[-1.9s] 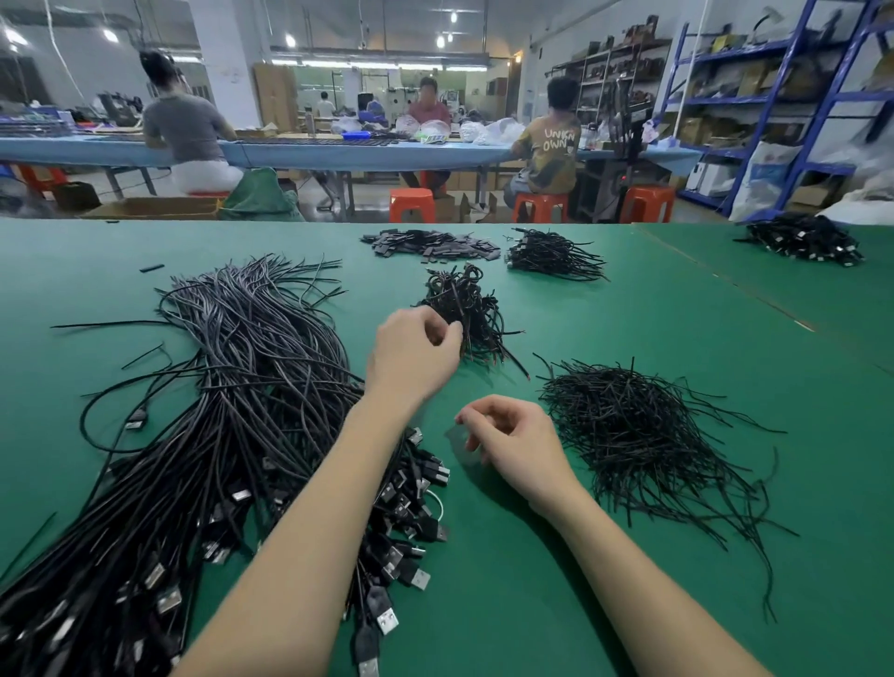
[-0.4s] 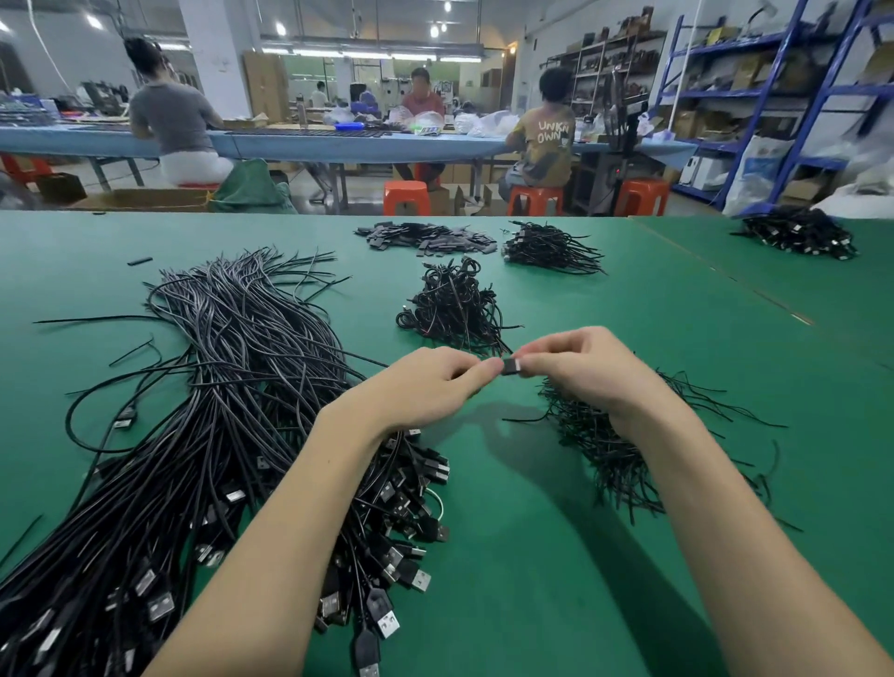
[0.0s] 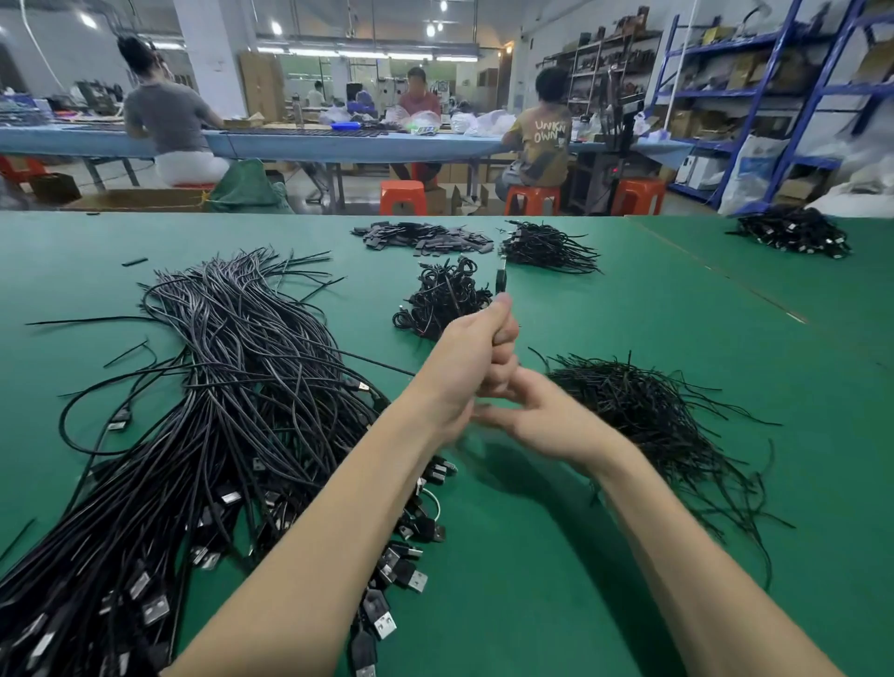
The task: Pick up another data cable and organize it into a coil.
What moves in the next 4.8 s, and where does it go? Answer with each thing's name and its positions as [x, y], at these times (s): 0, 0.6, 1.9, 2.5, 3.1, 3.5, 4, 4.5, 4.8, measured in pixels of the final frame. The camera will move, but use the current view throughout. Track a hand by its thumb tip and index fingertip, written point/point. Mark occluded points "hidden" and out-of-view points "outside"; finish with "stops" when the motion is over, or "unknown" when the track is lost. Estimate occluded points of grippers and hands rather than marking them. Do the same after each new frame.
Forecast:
black USB data cable: [499, 335] [560, 407] [533, 359] [468, 347] [490, 385] [473, 335] [496, 350] [515, 343] [521, 344]
left hand: [509, 298]/[495, 339] [418, 270]/[427, 295] [508, 338]/[529, 396] [464, 288]/[478, 297] [502, 348]/[524, 389] [462, 300]/[509, 302] [485, 306]/[478, 334] [509, 335]/[513, 348] [512, 359]/[523, 367]
right hand: [474, 417]/[459, 391] [561, 393]/[534, 435] [549, 335]/[556, 327] [506, 443]/[518, 436] [527, 354]/[523, 335] [487, 392]/[477, 396] [515, 339]/[501, 350] [531, 327]/[529, 320] [512, 330]/[516, 314]

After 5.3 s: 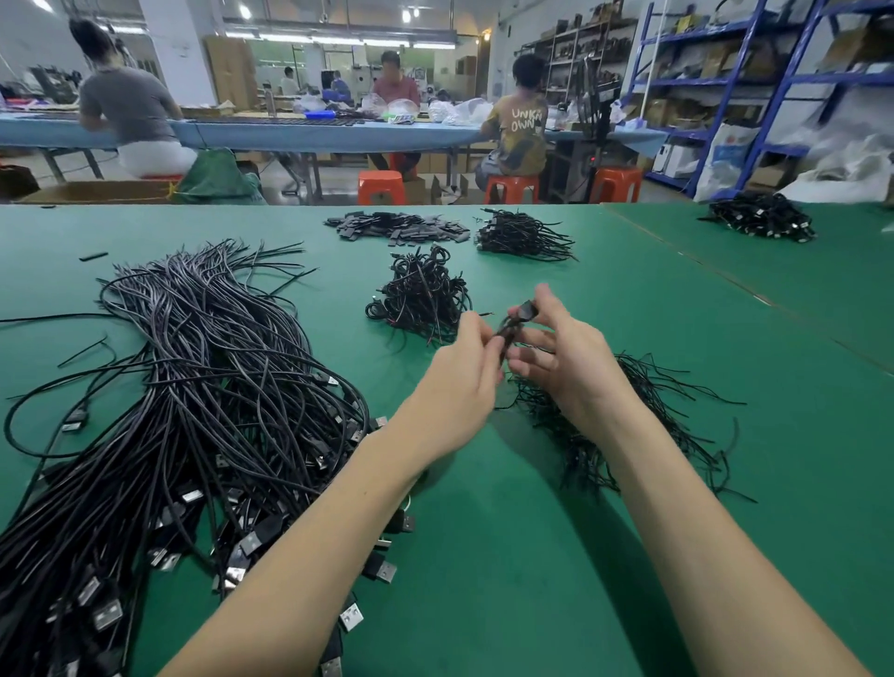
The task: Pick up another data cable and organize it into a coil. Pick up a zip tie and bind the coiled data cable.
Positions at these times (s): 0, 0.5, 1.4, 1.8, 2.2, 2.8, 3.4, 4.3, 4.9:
black USB data cable: [508, 335] [453, 325] [468, 349] [464, 343] [458, 327] [499, 356] [453, 340] stops
black twist tie: hidden [493, 388] [454, 330] [448, 323] [434, 325] [483, 345] [466, 338] [453, 338] [464, 325]
left hand: [498, 339]/[492, 348] [448, 326]/[447, 346] [460, 336]/[457, 340] [455, 320]/[452, 335] [441, 320]/[440, 335] [496, 353]/[477, 356] [470, 339]/[446, 348] [456, 347]/[453, 340] [469, 339]/[464, 331]
right hand: [526, 296]/[505, 320] [497, 384]/[500, 386] [476, 337]/[472, 334] [477, 332]/[481, 328] [476, 343]/[492, 330] [513, 356]/[524, 317] [470, 328]/[503, 300] [459, 334]/[461, 338] [473, 324]/[475, 330]

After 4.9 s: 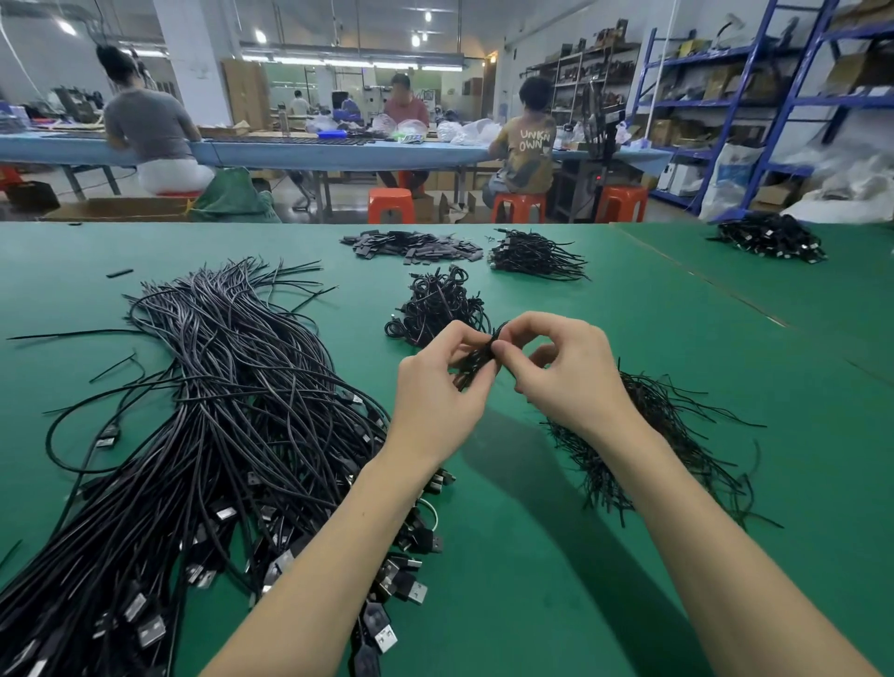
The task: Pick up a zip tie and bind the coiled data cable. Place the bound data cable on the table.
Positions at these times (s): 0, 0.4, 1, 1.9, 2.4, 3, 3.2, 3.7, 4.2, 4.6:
black USB data cable: [476, 359] [473, 359] [486, 314] [481, 322] [477, 337] [477, 348] [478, 341] [478, 359] [427, 338] [407, 324]
black twist tie: [490, 346] [483, 350] [494, 321] [490, 331] [484, 339] [485, 353] [489, 344] [485, 363] [429, 340] hidden
left hand: [494, 360]/[490, 353] [481, 345]/[481, 341] [489, 320]/[465, 308] [483, 327]/[461, 306] [479, 337]/[462, 322] [476, 343]/[466, 333] [478, 341]/[464, 327] [480, 354]/[472, 344] [427, 327]/[418, 331] [405, 331]/[400, 325]
right hand: [499, 346]/[501, 352] [488, 348]/[491, 349] [501, 320]/[501, 324] [486, 342]/[490, 347] [488, 345]/[492, 354] [492, 363]/[492, 358] [497, 348]/[492, 364] [493, 371]/[492, 367] [468, 392]/[469, 410] [455, 418]/[458, 439]

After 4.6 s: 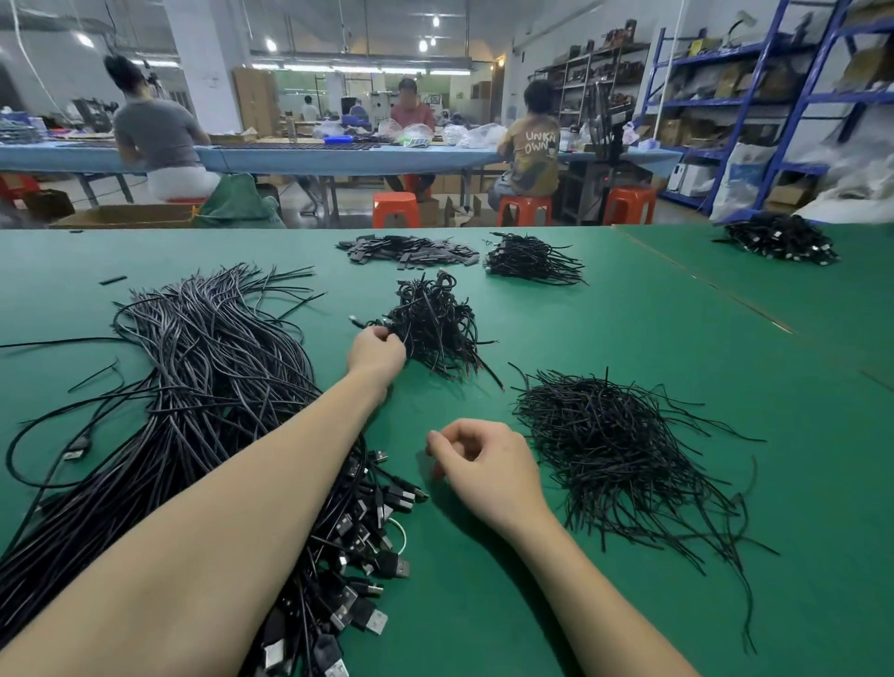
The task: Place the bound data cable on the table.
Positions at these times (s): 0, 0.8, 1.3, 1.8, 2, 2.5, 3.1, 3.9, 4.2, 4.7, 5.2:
black USB data cable: hidden hidden hidden [433, 419] [466, 381] [458, 403] [464, 394] [409, 390] [455, 379] [387, 346] [444, 386]
left hand: [390, 340]/[387, 332] [388, 352]/[392, 364] [407, 385]/[423, 398] [432, 385]/[436, 422] [468, 386]/[462, 428] [433, 294]/[439, 337] [401, 303]/[386, 344] [416, 324]/[451, 375] [446, 340]/[474, 383] [371, 287]/[413, 291] [445, 355]/[481, 389]
right hand: [432, 432]/[436, 453] [440, 433]/[443, 457] [410, 469]/[414, 475] [457, 409]/[451, 429] [501, 352]/[485, 388] [466, 448]/[432, 467] [540, 362]/[549, 355] [482, 401]/[491, 386] [461, 352]/[464, 337] [455, 447]/[450, 424] [506, 352]/[489, 332]

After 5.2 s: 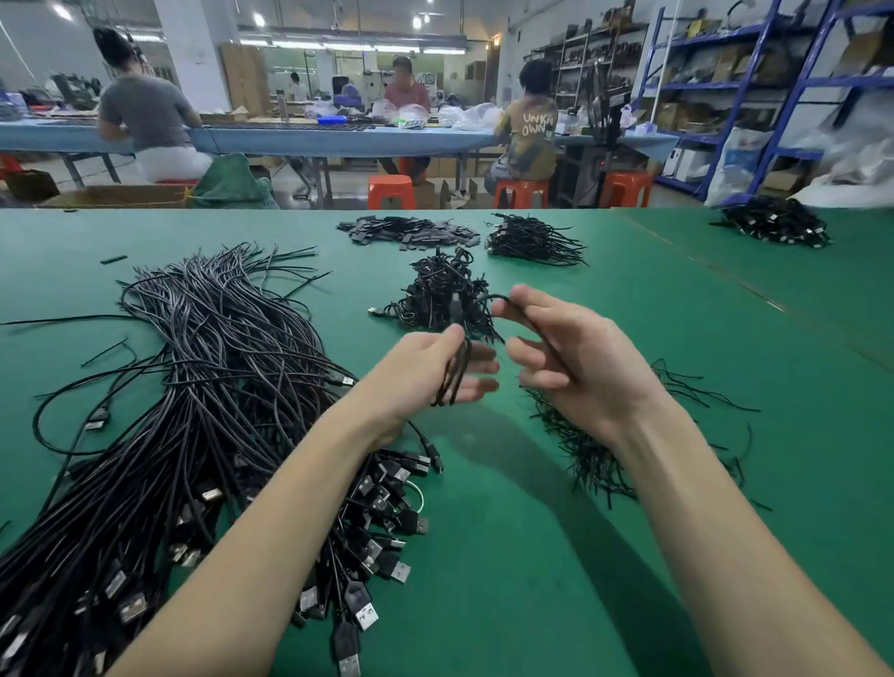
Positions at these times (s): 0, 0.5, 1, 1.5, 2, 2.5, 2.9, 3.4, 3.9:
black USB data cable: [458, 356] [455, 340] [480, 349] [485, 347] [514, 361] [481, 358] [475, 351] [473, 350] [472, 343]
black twist tie: hidden hidden hidden hidden hidden [535, 413] [531, 351] [470, 336] [472, 342]
left hand: [459, 327]/[493, 360] [442, 292]/[435, 322] [467, 306]/[475, 353] [480, 338]/[487, 353] [500, 349]/[496, 358] [465, 352]/[462, 358] [459, 343]/[460, 353] [457, 332]/[459, 341] [466, 344]/[459, 341]
right hand: [519, 322]/[505, 303] [481, 355]/[466, 358] [497, 325]/[489, 331] [491, 318]/[484, 330] [504, 336]/[509, 344] [544, 417]/[527, 415] [548, 331]/[543, 331] [494, 361]/[499, 359] [495, 344]/[496, 340]

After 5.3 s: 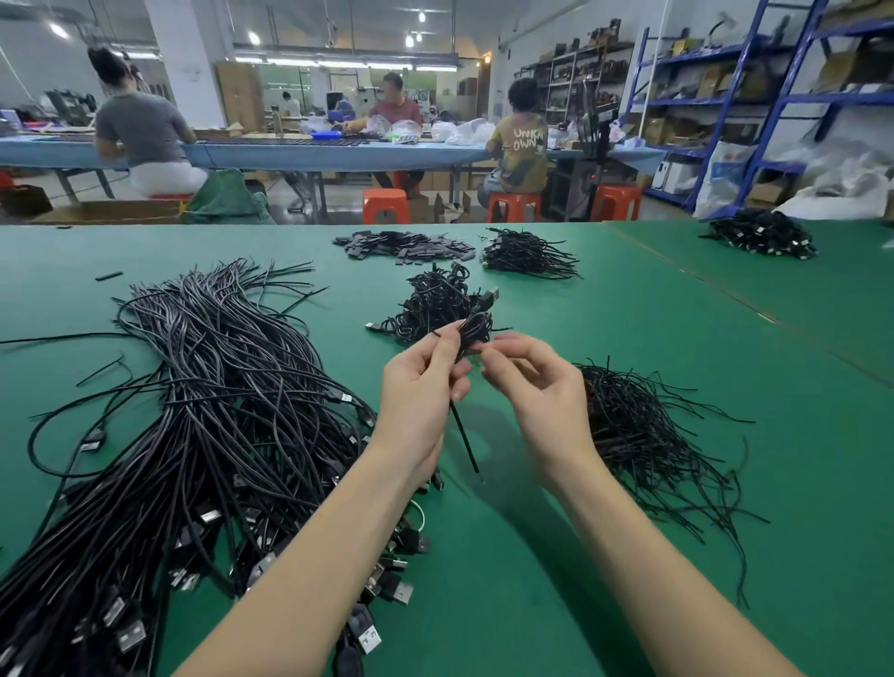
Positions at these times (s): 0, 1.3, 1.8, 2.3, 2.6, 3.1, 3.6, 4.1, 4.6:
black USB data cable: [467, 339] [493, 376] [516, 395] [473, 358] [461, 342] [474, 345] [518, 390] [481, 373] [479, 359]
black twist tie: [458, 342] [479, 359] [493, 366] [460, 347] [447, 344] [471, 357] [519, 365] [485, 358] [493, 339]
left hand: [452, 334]/[471, 328] [478, 367]/[479, 387] [506, 378]/[507, 392] [452, 336]/[444, 365] [434, 331]/[435, 359] [451, 335]/[458, 354] [518, 386]/[517, 395] [487, 369]/[492, 361] [481, 359]/[491, 339]
right hand: [484, 358]/[482, 354] [481, 356]/[486, 359] [495, 362]/[498, 362] [482, 333]/[522, 364] [454, 362]/[460, 382] [481, 369]/[478, 370] [520, 383]/[523, 383] [490, 357]/[491, 360] [490, 348]/[493, 350]

